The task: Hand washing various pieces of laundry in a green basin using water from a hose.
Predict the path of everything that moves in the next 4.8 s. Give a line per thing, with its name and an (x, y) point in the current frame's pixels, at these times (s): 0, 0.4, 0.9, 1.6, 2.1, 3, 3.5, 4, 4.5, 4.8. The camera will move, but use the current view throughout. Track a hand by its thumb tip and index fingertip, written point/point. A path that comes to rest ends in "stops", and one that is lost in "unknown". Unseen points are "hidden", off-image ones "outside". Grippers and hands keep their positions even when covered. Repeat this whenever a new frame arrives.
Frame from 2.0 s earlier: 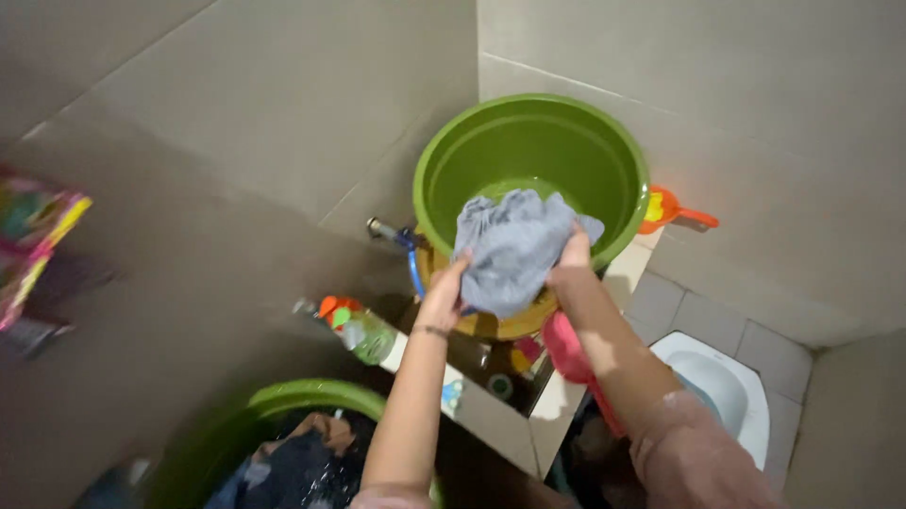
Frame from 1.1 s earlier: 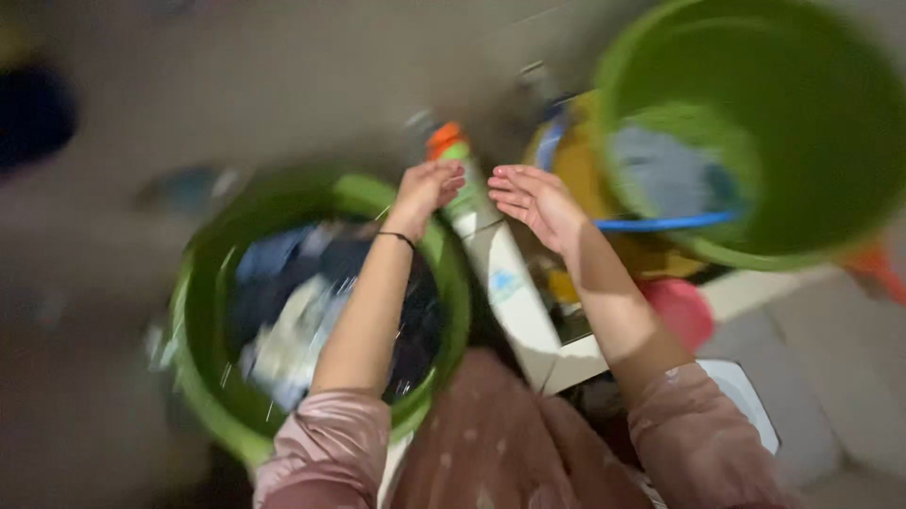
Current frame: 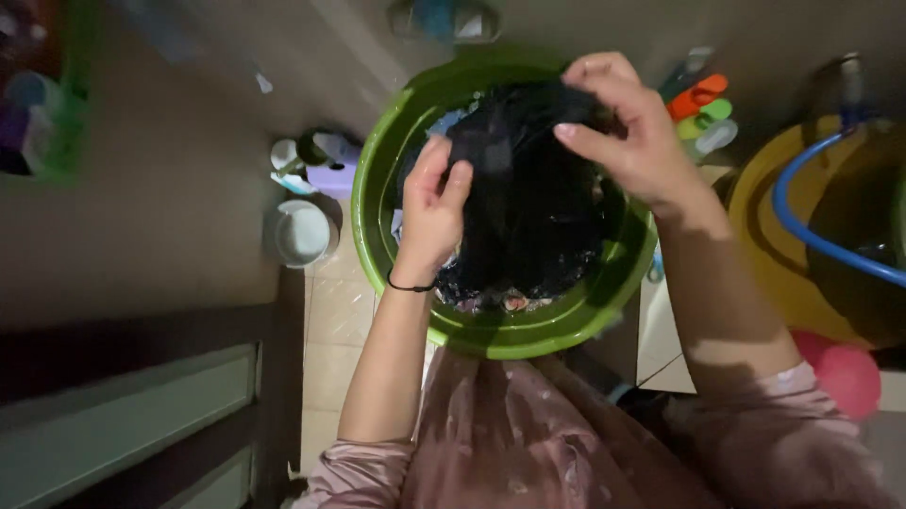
large black garment: (521, 191) (514, 228) (520, 261) (521, 282) stops
charcoal gray garment: (455, 164) (455, 164) (455, 164) (500, 225) (517, 194) (510, 210) (509, 131) (485, 186) (477, 162) (445, 151)
left hand: (469, 160)/(467, 146) (503, 185)/(483, 179) (482, 281)/(469, 277) (466, 231)/(449, 206) (458, 222)/(458, 215) (449, 211)/(448, 196) (512, 150)/(474, 121) (470, 148)/(474, 127) (460, 119)/(429, 101) (403, 49)/(412, 70)
right hand: (552, 140)/(566, 118) (496, 267)/(497, 240) (539, 179)/(551, 133) (520, 196)/(535, 194) (575, 158)/(567, 135) (552, 170)/(560, 178) (523, 42)/(506, 3) (522, 145)/(504, 131) (529, 134)/(546, 127) (512, 94)/(495, 119)

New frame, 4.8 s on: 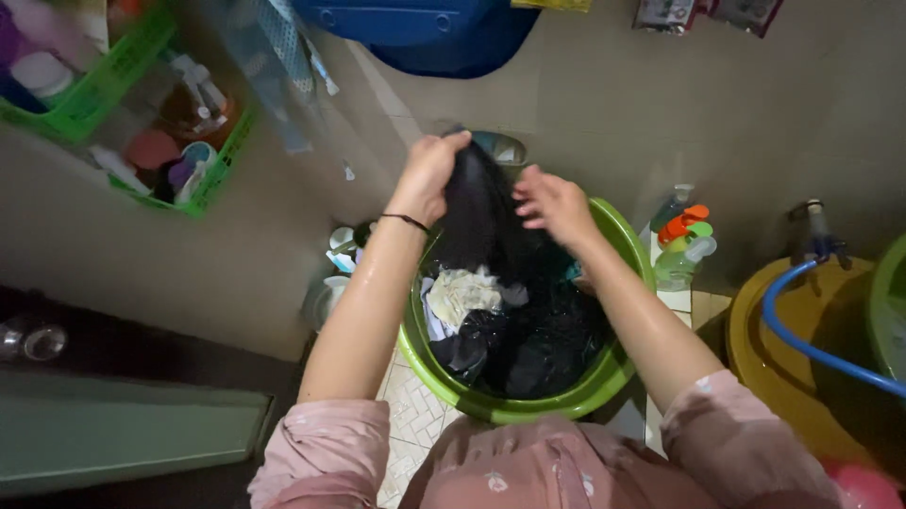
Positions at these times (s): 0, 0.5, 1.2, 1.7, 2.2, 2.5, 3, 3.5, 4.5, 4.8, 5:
charcoal gray garment: (481, 212) (517, 183) (547, 191) (561, 201) (547, 192) (587, 154) (578, 123) (545, 175) (524, 243) (512, 261) (533, 208)
left hand: (465, 130)/(468, 144) (491, 172)/(467, 144) (543, 217)/(532, 185) (497, 167)/(502, 146) (542, 211)/(511, 172) (494, 235)/(492, 232) (536, 243)/(524, 233) (493, 195)/(481, 204) (526, 176)/(524, 185) (505, 183)/(502, 177) (498, 230)/(491, 205)
right hand: (532, 168)/(520, 188) (531, 80)/(531, 100) (553, 97)/(559, 106) (623, 78)/(630, 87) (533, 125)/(543, 126) (633, 11)/(646, 7) outside (638, 25)/(622, 36) (525, 181)/(529, 167) (510, 181)/(511, 165) (529, 124)/(525, 104)

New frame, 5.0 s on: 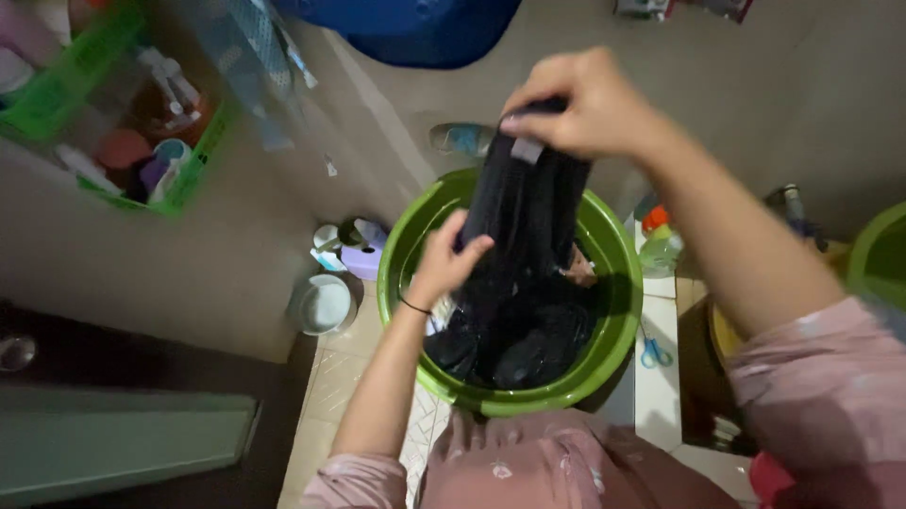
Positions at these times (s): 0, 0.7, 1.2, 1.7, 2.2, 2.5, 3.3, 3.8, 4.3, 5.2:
charcoal gray garment: (521, 212) (512, 283) (501, 304) (495, 282) (527, 234) (526, 229) (517, 270) (521, 307) (532, 230) (505, 245)
left hand: (487, 237)/(478, 210) (496, 263)/(498, 257) (493, 310)/(487, 313) (501, 282)/(505, 268) (489, 264)/(473, 281) (531, 180)/(512, 165) (535, 281)/(530, 267) (522, 318)/(518, 295) (491, 255)/(518, 248) (456, 267)/(487, 261)
right hand: (515, 130)/(511, 109) (557, 257)/(559, 242) (519, 313)/(521, 305) (514, 276)/(511, 277) (559, 131)/(547, 136) (538, 119)/(517, 125) (547, 262)/(535, 262) (529, 302)/(518, 286) (558, 168)/(542, 170) (503, 228)/(501, 209)

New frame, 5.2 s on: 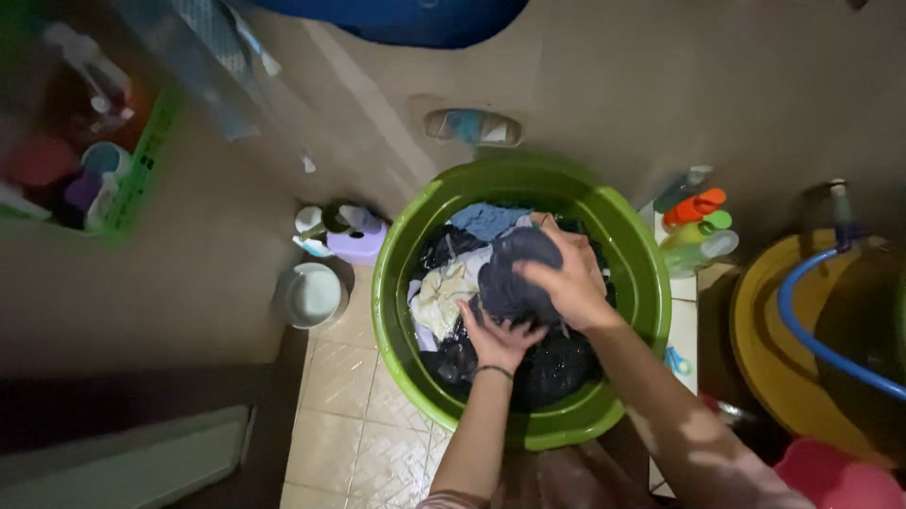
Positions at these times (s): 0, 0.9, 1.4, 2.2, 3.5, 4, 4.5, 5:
charcoal gray garment: (518, 277) (530, 328) (495, 298) (475, 317) outside outside outside hidden
left hand: (457, 297)/(493, 284) (463, 288)/(467, 282) (474, 278)/(497, 273) (437, 287)/(482, 242) outside outside (815, 251)/(813, 242) (512, 374)/(477, 328)
right hand: (519, 269)/(516, 240) (517, 293)/(542, 295) (475, 302)/(492, 287) (463, 353)/(465, 276) outside outside (860, 268)/(848, 263) (548, 361)/(549, 354)

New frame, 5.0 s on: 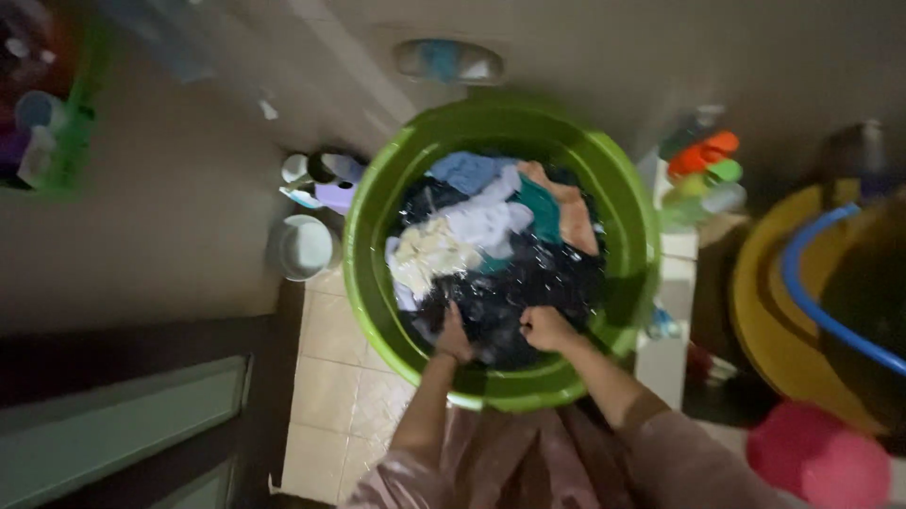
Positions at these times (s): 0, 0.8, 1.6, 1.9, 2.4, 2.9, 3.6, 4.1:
white garment: (481, 225) (470, 273) (477, 267) (471, 279) (498, 280) (453, 224) (493, 216) (501, 259)
left hand: (483, 343)/(448, 294) (471, 306)/(466, 296) (454, 254)/(480, 248) (471, 240)/(482, 230) (443, 209)/(450, 205) (418, 218)/(406, 200) (425, 250)/(413, 236) (457, 289)/(469, 262)
right hand: (522, 330)/(524, 322) (472, 282)/(475, 275) (472, 284)/(479, 255) (442, 305)/(449, 272) (493, 287)/(505, 272) (457, 188)/(461, 185) (521, 197)/(525, 167) (472, 276)/(484, 241)

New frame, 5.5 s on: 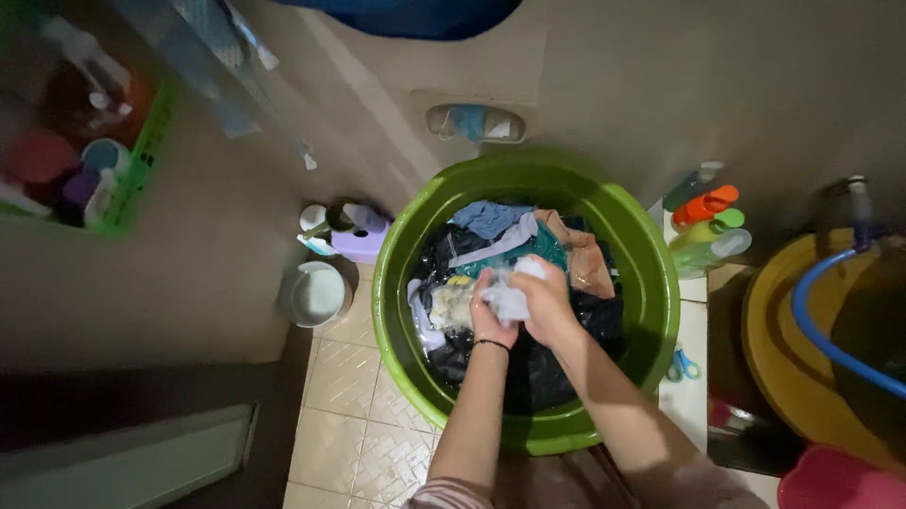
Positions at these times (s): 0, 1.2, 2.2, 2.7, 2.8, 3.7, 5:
white garment: (512, 290) (829, 385) outside stops
small dark garment with lavender trim: (537, 273) (537, 273) (537, 273) (521, 319) (506, 343) (486, 333) (512, 310)
left hand: (484, 270)/(499, 267) (846, 365)/(791, 339) (537, 281)/(532, 275) (490, 374)/(480, 363) (494, 347)/(496, 347) (476, 308)/(494, 306) (512, 305)/(500, 268)
right hand: (509, 278)/(511, 270) outside (604, 306)/(604, 310) (504, 339)/(517, 341) (497, 344)/(501, 349) (479, 350)/(489, 343) (532, 301)/(526, 288)

